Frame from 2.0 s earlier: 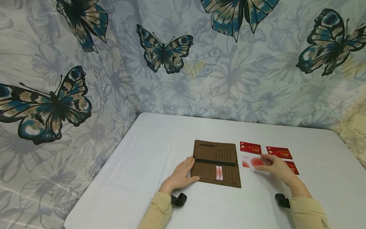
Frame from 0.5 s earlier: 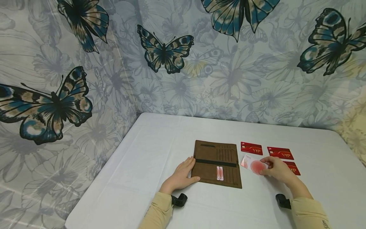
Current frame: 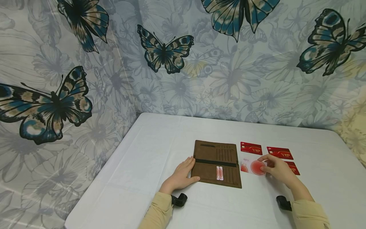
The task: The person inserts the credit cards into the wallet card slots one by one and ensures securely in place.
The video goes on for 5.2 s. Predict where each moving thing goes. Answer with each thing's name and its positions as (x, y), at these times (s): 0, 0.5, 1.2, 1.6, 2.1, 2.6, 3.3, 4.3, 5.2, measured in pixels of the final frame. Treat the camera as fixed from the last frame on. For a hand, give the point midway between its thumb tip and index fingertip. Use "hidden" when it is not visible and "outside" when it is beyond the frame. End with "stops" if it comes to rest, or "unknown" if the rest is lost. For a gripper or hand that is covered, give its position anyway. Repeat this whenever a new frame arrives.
pink and white card: (253, 166) (248, 166) (239, 170) (237, 170) (235, 170) (235, 174) (234, 177) (233, 175) (230, 175)
right hand: (265, 165) (259, 164) (248, 167) (247, 167) (245, 168) (245, 172) (243, 174) (241, 171) (237, 171)

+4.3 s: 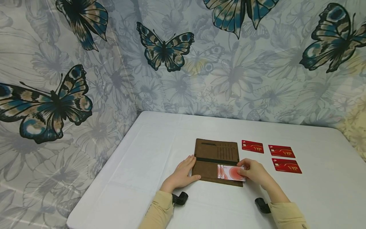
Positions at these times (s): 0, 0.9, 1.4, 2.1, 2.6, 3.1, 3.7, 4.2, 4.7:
right hand: (242, 170) (238, 170) (236, 170) (234, 170) (238, 175) (239, 178) (238, 179) stops

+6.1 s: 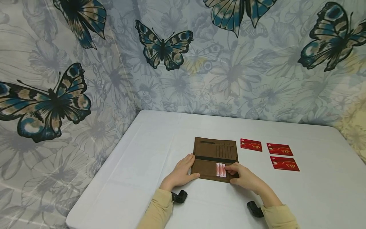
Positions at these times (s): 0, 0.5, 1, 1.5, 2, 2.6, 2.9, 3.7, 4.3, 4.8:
right hand: (233, 176) (233, 176) (232, 176) (240, 176) (272, 165) (297, 159) (300, 160) (298, 160) (297, 162) unknown

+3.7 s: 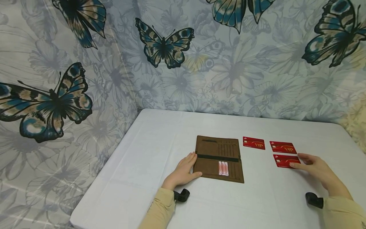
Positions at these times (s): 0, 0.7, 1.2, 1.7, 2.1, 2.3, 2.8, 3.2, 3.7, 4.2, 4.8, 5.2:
red VIP card: (288, 162) (287, 161) (289, 162) (291, 162) (291, 162) (290, 162) (289, 166) (278, 167) (261, 166) (247, 162) (241, 162) (240, 165)

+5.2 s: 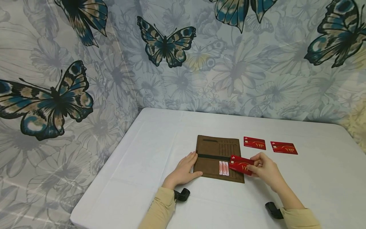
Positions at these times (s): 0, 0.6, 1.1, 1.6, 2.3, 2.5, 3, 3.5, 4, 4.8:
red VIP card: (241, 165) (241, 172) (241, 171) (240, 170) (238, 170) stops
right hand: (255, 165) (255, 169) (254, 169) (251, 167) (247, 168) (246, 168) (245, 168) (249, 173) (250, 178) (247, 177)

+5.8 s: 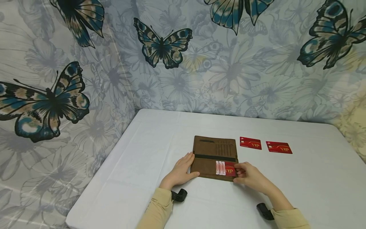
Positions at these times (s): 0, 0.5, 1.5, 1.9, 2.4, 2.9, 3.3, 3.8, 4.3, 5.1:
right hand: (239, 175) (237, 176) (234, 176) (233, 176) (232, 176) (231, 177) (231, 176) (234, 176) (246, 169) (260, 152)

